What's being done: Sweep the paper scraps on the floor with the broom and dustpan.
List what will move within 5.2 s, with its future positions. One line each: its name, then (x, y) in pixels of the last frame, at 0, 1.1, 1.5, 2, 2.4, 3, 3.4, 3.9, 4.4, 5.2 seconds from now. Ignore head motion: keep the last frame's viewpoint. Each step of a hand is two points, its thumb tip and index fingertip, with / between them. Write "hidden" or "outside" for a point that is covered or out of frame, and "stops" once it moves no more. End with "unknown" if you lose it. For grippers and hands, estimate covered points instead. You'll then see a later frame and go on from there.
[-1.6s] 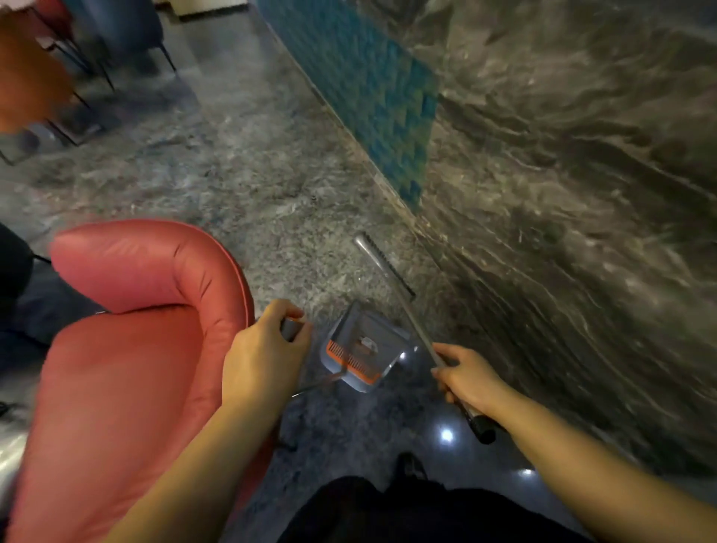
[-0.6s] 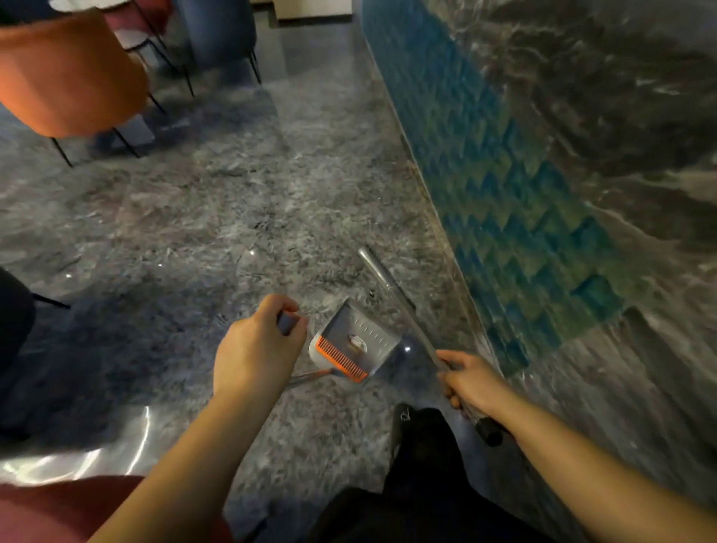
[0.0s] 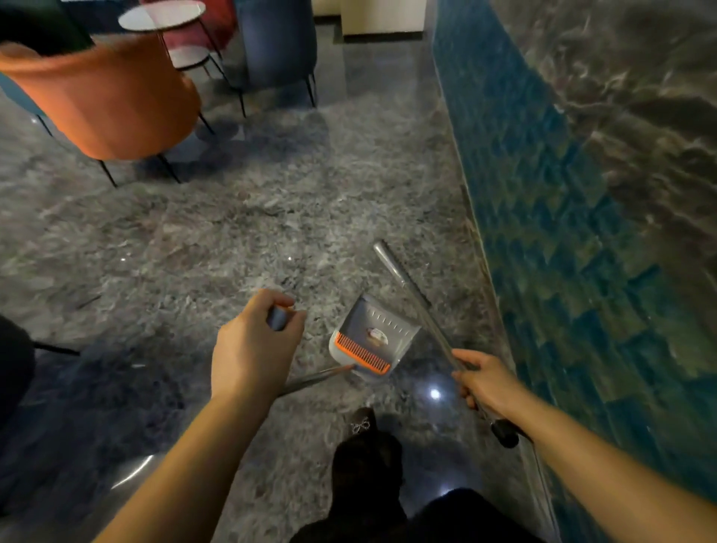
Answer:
grey broom with metal handle: (428, 319) (399, 71) (389, 32) outside outside outside outside outside outside outside
grey dustpan with orange comb: (374, 337) (377, 33) outside outside outside outside outside outside outside outside
left hand: (302, 302)/(293, 300) (345, 18)/(341, 16) outside outside outside outside outside outside outside outside
right hand: (453, 368)/(451, 344) (409, 84)/(410, 83) (396, 41)/(398, 43) (395, 4)/(396, 6) outside outside outside outside outside outside

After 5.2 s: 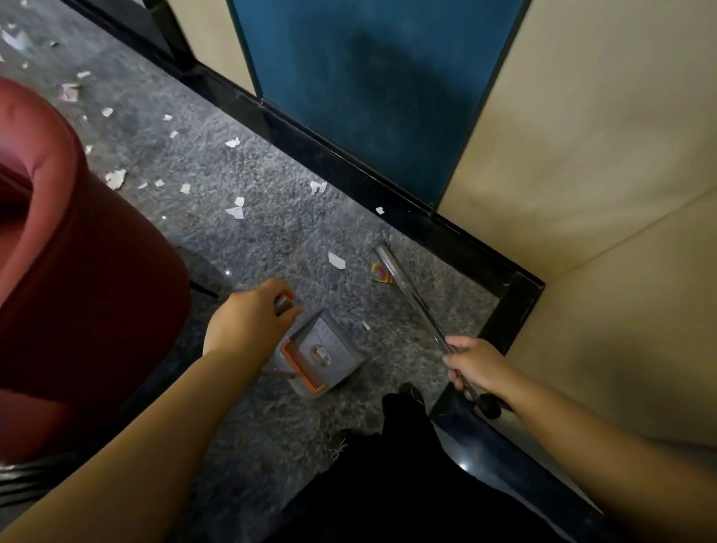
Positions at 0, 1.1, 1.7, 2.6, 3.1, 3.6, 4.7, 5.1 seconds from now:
grey broom with metal handle: (422, 313) (359, 319) (378, 322) (386, 312) (400, 240) (399, 251) (361, 244) (339, 277)
grey dustpan with orange comb: (320, 355) (312, 320) (305, 326) (310, 331) (342, 251) (354, 231) (312, 266) (305, 269)
orange snack wrapper: (381, 272) (381, 272) (381, 272) (381, 272) (381, 272) hidden (313, 278) (306, 277)
left hand: (297, 302)/(287, 297) (283, 281)/(273, 280) (281, 281)/(270, 281) (276, 281)/(266, 279) (323, 214)/(312, 211) (328, 186)/(318, 188) (277, 203)/(265, 208) (279, 207)/(268, 211)
right hand: (446, 358)/(446, 335) (397, 355)/(393, 342) (415, 371)/(411, 341) (423, 350)/(423, 332) (435, 277)/(436, 264) (427, 290)/(425, 277) (391, 274)/(390, 262) (380, 309)/(374, 296)

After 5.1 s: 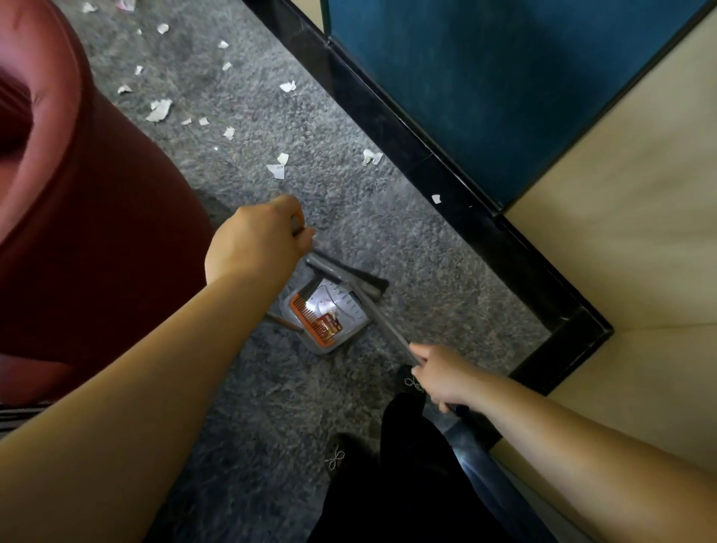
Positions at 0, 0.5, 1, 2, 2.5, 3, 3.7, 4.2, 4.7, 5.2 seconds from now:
grey broom with metal handle: (372, 309) (371, 325) (468, 187) (462, 164) (459, 140) (435, 161) (416, 165) (421, 124) (407, 68) (390, 42)
grey dustpan with orange comb: (327, 313) (325, 337) (425, 204) (440, 125) (402, 126) (397, 128) (380, 135) (376, 128) (335, 59) (338, 6)
orange snack wrapper: (327, 326) (330, 330) (381, 266) (406, 231) (374, 235) (375, 234) (366, 237) (366, 234) (334, 184) (332, 164)
oblong white paper scrap: (353, 281) (327, 313) (373, 256) (397, 227) (370, 231) (371, 230) (361, 234) hidden hidden hidden
left hand: (310, 222)/(294, 225) (299, 240)/(280, 240) (402, 124)/(384, 123) (450, 25)/(433, 29) (421, 30)/(405, 30) (408, 37)/(393, 39) (386, 35)/(373, 37) (352, 26)/(335, 32) outside outside
right hand: (414, 367)/(411, 341) (423, 400)/(419, 365) (512, 237)/(508, 218) (508, 196)/(500, 189) (488, 176)/(489, 170) (474, 191)/(470, 183) (454, 188)/(451, 184) (464, 159)/(460, 153) (445, 92)/(446, 89) (420, 52)/(412, 56)

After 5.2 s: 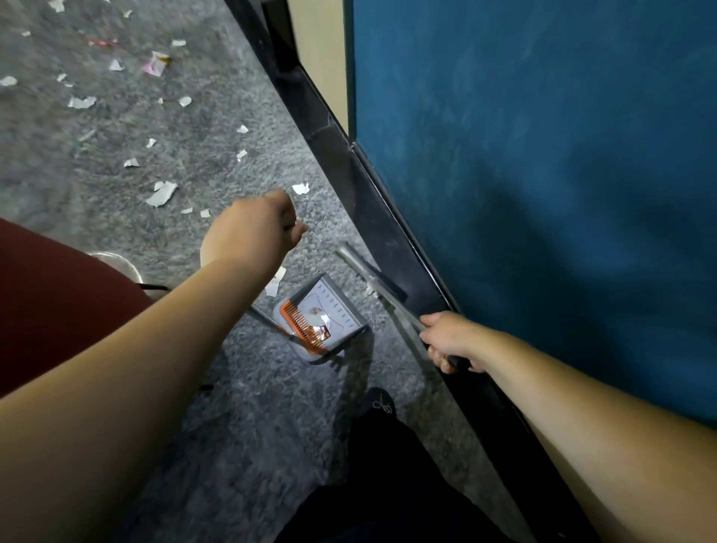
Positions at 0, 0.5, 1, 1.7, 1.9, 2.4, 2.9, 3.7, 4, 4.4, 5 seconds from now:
grey broom with metal handle: (392, 300) (348, 286) (301, 230) (238, 241) (222, 257) (185, 274) (193, 206) (263, 76) (263, 96) (240, 116) (186, 106)
grey dustpan with orange comb: (320, 319) (311, 301) (204, 278) (127, 264) (122, 262) (115, 282) (120, 223) (190, 71) (193, 63) (188, 78) (110, 99)
orange snack wrapper: (320, 333) (314, 317) (210, 291) (131, 280) (126, 277) (122, 293) (128, 237) (197, 79) (199, 71) (195, 85) (118, 110)
left hand: (304, 218)/(285, 217) (267, 217)/(247, 218) (121, 211)/(98, 217) (75, 189)/(49, 195) (72, 187)/(50, 194) (65, 200)/(44, 212) (46, 164)/(32, 174) (156, 7)/(145, 14) (159, 0)/(146, 3) (157, 1)/(146, 8) (41, 36)/(26, 47)
right hand: (424, 335)/(417, 315) (402, 330)/(392, 308) (343, 272)/(337, 251) (277, 261)/(262, 259) (263, 279)/(252, 273) (239, 287)/(231, 280) (252, 227)/(235, 222) (296, 92)/(298, 101) (295, 115)/(289, 121) (274, 127)/(271, 130) (231, 127)/(227, 121)

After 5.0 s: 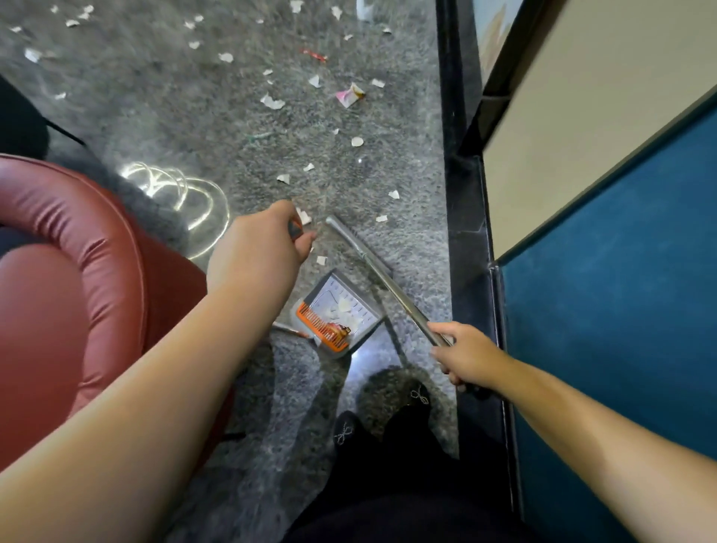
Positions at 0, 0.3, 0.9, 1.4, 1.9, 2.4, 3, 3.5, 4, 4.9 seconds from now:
grey broom with metal handle: (391, 286) (356, 281) (320, 327) (308, 338) (323, 285) (298, 246) (307, 282) (316, 266) (300, 300) (303, 295)
grey dustpan with orange comb: (337, 315) (282, 335) (261, 338) (255, 349) (249, 347) (256, 297) (265, 302) (269, 313) (267, 333) (267, 344)
orange snack wrapper: (339, 331) (284, 352) (264, 354) (258, 367) (254, 360) (263, 311) (273, 314) (275, 328) (275, 347) (275, 357)
left hand: (310, 229)/(290, 232) (257, 259)/(238, 261) (237, 249)/(223, 254) (222, 259)/(202, 267) (175, 269)/(162, 279) (191, 254)/(178, 265) (198, 249)/(188, 262) (196, 259)/(181, 271) (201, 262)/(189, 272) (202, 278)/(191, 290)
right hand: (428, 346)/(423, 319) (393, 326)/(388, 302) (360, 372)/(347, 359) (358, 382)/(349, 362) (371, 310)/(362, 304) (352, 252)/(342, 261) (357, 282)/(344, 288) (368, 279)/(355, 282) (345, 304)/(331, 306) (349, 305)/(334, 299)

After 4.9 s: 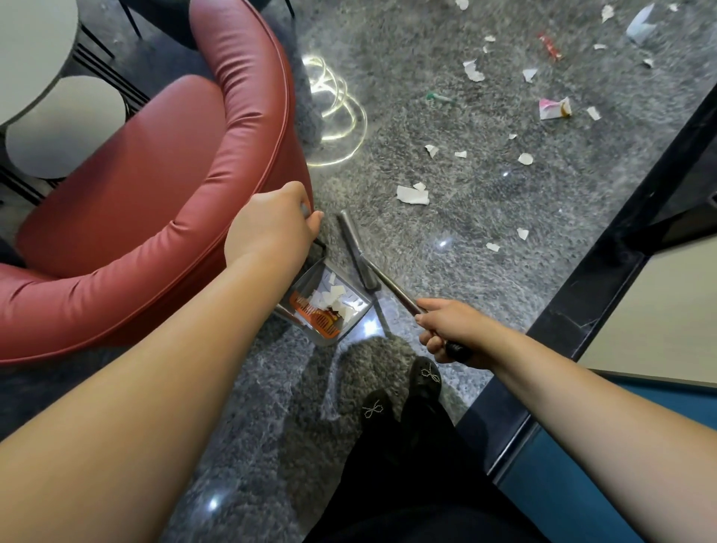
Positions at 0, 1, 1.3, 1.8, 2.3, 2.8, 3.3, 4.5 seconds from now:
grey broom with metal handle: (384, 279) (465, 188) (506, 134) (512, 111) (466, 134) (517, 141) (632, 175) (573, 221)
grey dustpan with orange comb: (327, 303) (416, 196) (463, 132) (464, 102) (446, 101) (487, 101) (563, 140) (577, 145)
orange snack wrapper: (326, 319) (416, 209) (460, 145) (460, 112) (448, 108) (482, 110) (555, 148) (571, 156)
large white paper scrap: (412, 195) (412, 195) (412, 195) (412, 195) (431, 168) (488, 88) (563, 129) (578, 131)
left hand: (316, 206)/(300, 211) (374, 104)/(354, 108) (437, 41)/(420, 45) (445, 11)/(428, 14) (443, 15)/(426, 19) (500, 25)/(483, 19) (603, 56)/(587, 49) (627, 65)/(615, 57)
right hand: (419, 320)/(408, 302) (508, 231)/(501, 213) (551, 172)/(537, 160) (547, 137)/(532, 133) (517, 170)/(496, 162) (546, 207)/(543, 188) (645, 239)/(643, 224) (580, 281)/(585, 269)

